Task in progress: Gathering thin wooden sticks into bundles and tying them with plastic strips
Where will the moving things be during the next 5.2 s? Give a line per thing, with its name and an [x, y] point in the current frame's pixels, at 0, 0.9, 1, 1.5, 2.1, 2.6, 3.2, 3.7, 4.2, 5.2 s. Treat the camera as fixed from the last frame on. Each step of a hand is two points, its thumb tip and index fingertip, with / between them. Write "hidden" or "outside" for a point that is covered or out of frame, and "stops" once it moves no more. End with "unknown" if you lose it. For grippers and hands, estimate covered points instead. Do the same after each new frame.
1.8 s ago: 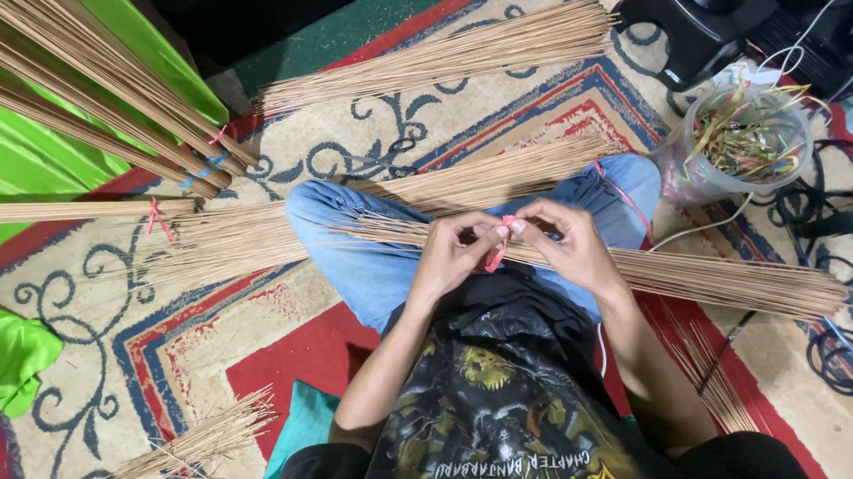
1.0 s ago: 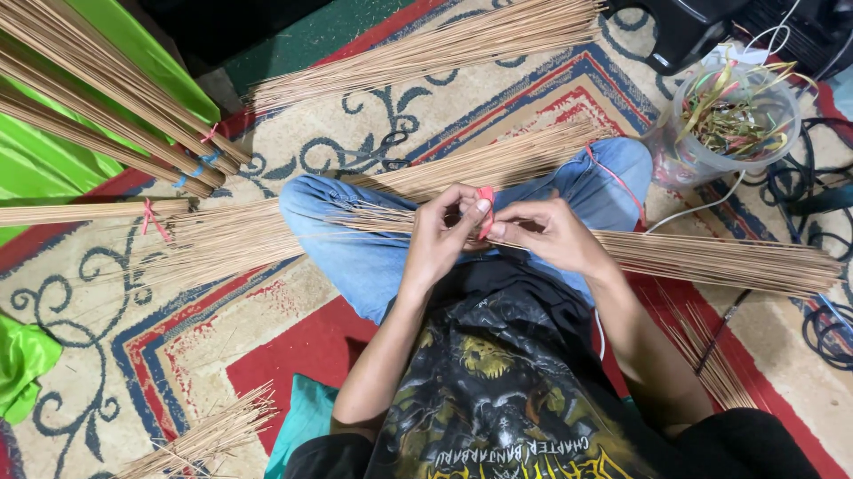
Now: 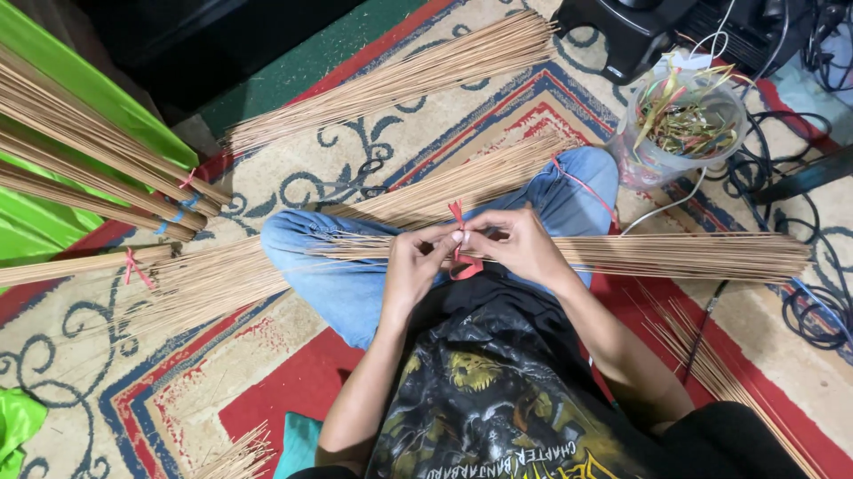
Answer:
pink plastic strip: [462, 247] [467, 246] [462, 237] [471, 245] [472, 242] [476, 239] [472, 234] [459, 220] [456, 234] [487, 258]
left hand: [468, 239]/[471, 226] [466, 241]/[473, 232] [461, 235]/[463, 225] [441, 217]/[439, 208] [454, 229]/[464, 227] [458, 234]/[462, 228] [441, 230]/[449, 228] [422, 210]/[428, 219] [368, 214]/[371, 228] [408, 215]/[417, 214]
right hand: [464, 240]/[458, 232] [475, 218]/[468, 219] [468, 268]/[467, 223] [462, 247]/[464, 242] [468, 230]/[468, 230] [469, 238]/[474, 216] [474, 220]/[468, 216] [494, 198]/[491, 192] [555, 170]/[549, 185] [530, 197]/[533, 204]

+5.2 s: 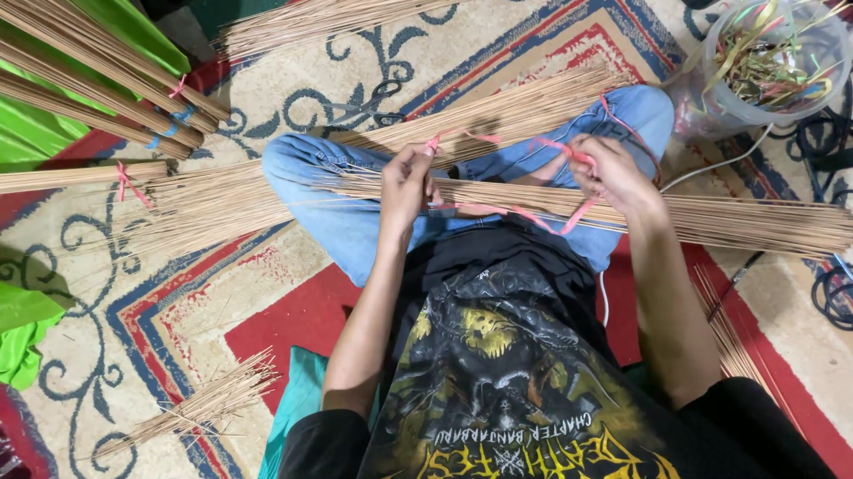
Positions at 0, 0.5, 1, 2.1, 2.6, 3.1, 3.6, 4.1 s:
pink plastic strip: [513, 210] [571, 141] [540, 171] [506, 180] [478, 182] [474, 171] [504, 192] [482, 175]
left hand: [429, 153]/[439, 154] [416, 154]/[422, 165] [461, 154]/[465, 182] [489, 173]/[496, 169] [477, 160]/[485, 161] [469, 162]/[481, 166] [477, 165]/[485, 170] [465, 155]/[467, 144]
right hand: [572, 144]/[575, 153] [606, 143]/[592, 153] [540, 135]/[525, 150] [482, 195]/[486, 194] [508, 162]/[503, 174] [477, 196]/[491, 205] [512, 165]/[509, 145] [506, 175]/[495, 169]

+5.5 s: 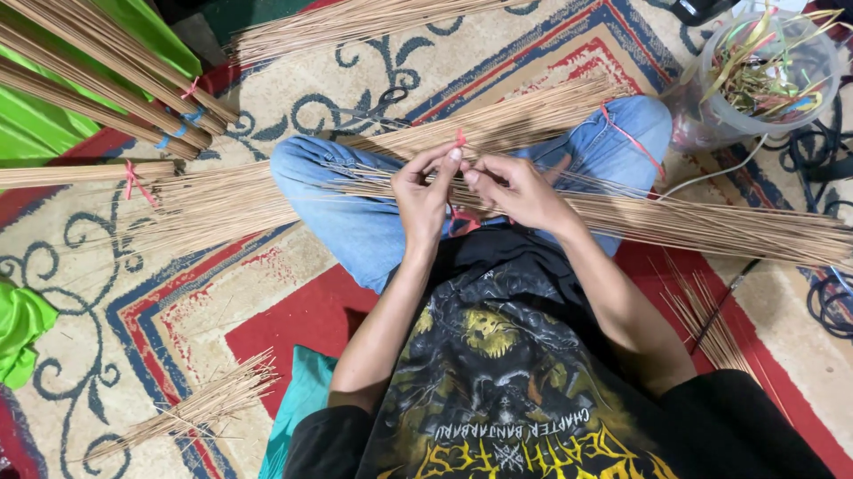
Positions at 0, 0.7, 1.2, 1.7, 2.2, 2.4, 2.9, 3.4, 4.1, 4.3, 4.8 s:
pink plastic strip: [461, 180] [429, 183] [416, 180] [409, 153] [381, 170] [341, 185] [337, 187] [335, 186] [434, 172] [465, 197] [428, 197]
left hand: [462, 152]/[457, 138] [346, 132]/[344, 125] [328, 132]/[326, 126] [313, 128]/[311, 122] [294, 136]/[291, 130] [234, 163]/[228, 158] [233, 176]/[228, 173] [225, 186]/[221, 182] [464, 162]/[447, 135] [493, 207]/[489, 165] [510, 220]/[492, 223]
right hand: [470, 178]/[474, 191] [529, 236]/[543, 251] [551, 242]/[557, 253] [564, 155]/[569, 177] [542, 143]/[547, 157] [552, 131]/[555, 148] [502, 189]/[497, 184] [537, 150]/[538, 156] [535, 133]/[532, 153] stops

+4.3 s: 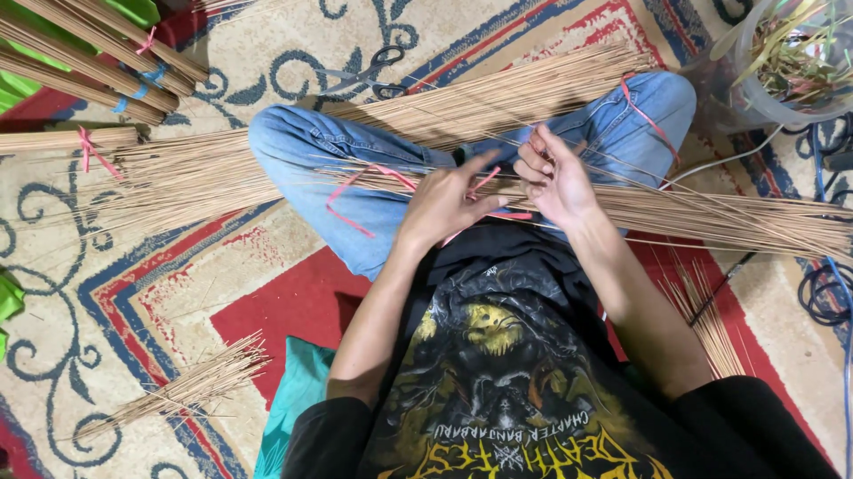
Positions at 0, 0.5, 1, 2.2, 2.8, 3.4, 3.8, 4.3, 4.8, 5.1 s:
pink plastic strip: [469, 193] [428, 192] [448, 171] [424, 163] [419, 165] [93, 337] [121, 367] [154, 347] [194, 236] [276, 169]
left hand: [500, 206]/[497, 157] [518, 222]/[498, 223] [471, 156]/[472, 170] [432, 132]/[444, 142] [416, 127]/[429, 139] [33, 334]/[92, 329] [78, 364]/[117, 354] [120, 349]/[147, 338] [136, 233]/[167, 229] [234, 142]/[264, 164]
right hand: [545, 126]/[541, 147] [550, 123]/[544, 144] [501, 175]/[499, 187] [506, 150]/[510, 133] [502, 133]/[500, 141] [203, 200]/[217, 212] [187, 279]/[196, 281] [207, 285]/[229, 291] [205, 215]/[209, 213] [310, 172]/[310, 158]

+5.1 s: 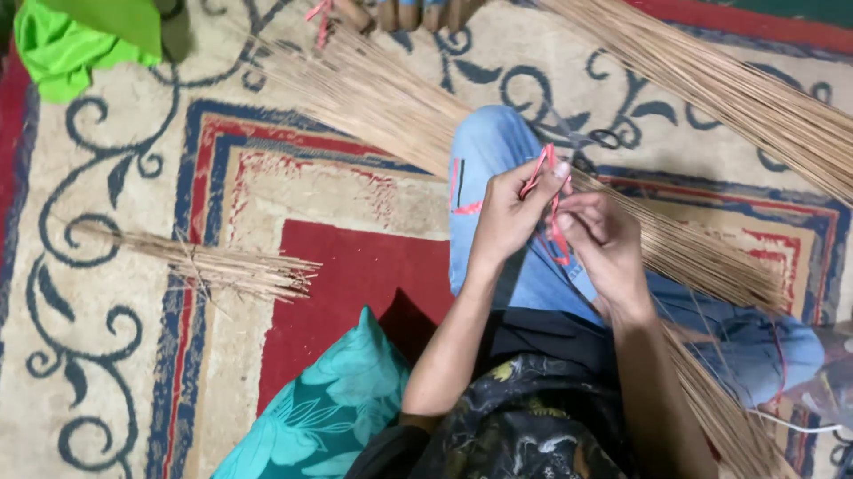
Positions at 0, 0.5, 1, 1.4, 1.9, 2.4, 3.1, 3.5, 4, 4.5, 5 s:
pink plastic strip: [552, 200] [663, 280] [673, 324] [629, 300] [687, 324] [697, 348] [695, 345] [716, 377] [746, 394] [756, 365] [757, 360]
left hand: [581, 171]/[574, 201] [680, 249]/[681, 242] [646, 227]/[637, 254] [640, 215]/[627, 242] [700, 287]/[682, 317] [721, 307]/[699, 338] [728, 323]/[704, 347] [740, 355]/[714, 371] [743, 373]/[741, 387] [743, 360]/[740, 365] [751, 353]/[747, 361]
right hand: [558, 216]/[561, 202] [653, 279]/[653, 271] [770, 316]/[755, 311] [751, 348]/[739, 350] [709, 309]/[716, 301] [729, 321]/[726, 311] [746, 339]/[751, 332] [769, 388]/[770, 364] [783, 397]/[785, 389] [757, 372]/[775, 340] [768, 358]/[794, 331]

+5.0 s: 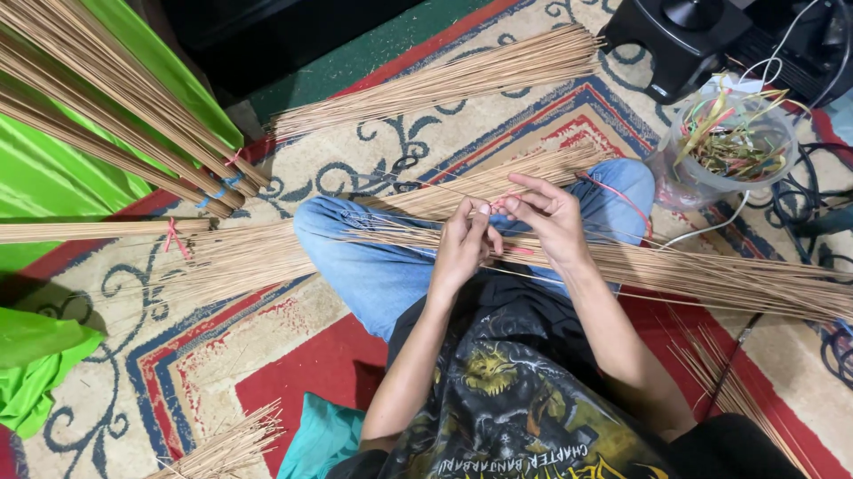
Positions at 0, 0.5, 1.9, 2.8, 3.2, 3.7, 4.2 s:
pink plastic strip: [503, 209] [501, 211] [498, 258] [485, 241] [488, 243] [483, 246] [484, 258]
left hand: [484, 209]/[495, 214] [487, 210]/[496, 216] [492, 223]/[494, 221] [468, 236]/[472, 241] [470, 240]/[471, 246] [471, 243]/[468, 250] [476, 247]/[475, 253]
right hand: [506, 202]/[510, 176] [509, 203]/[510, 198] [500, 207]/[495, 209] [484, 264]/[491, 253] [480, 244]/[469, 215] [481, 235]/[475, 232] [484, 262]/[491, 266]

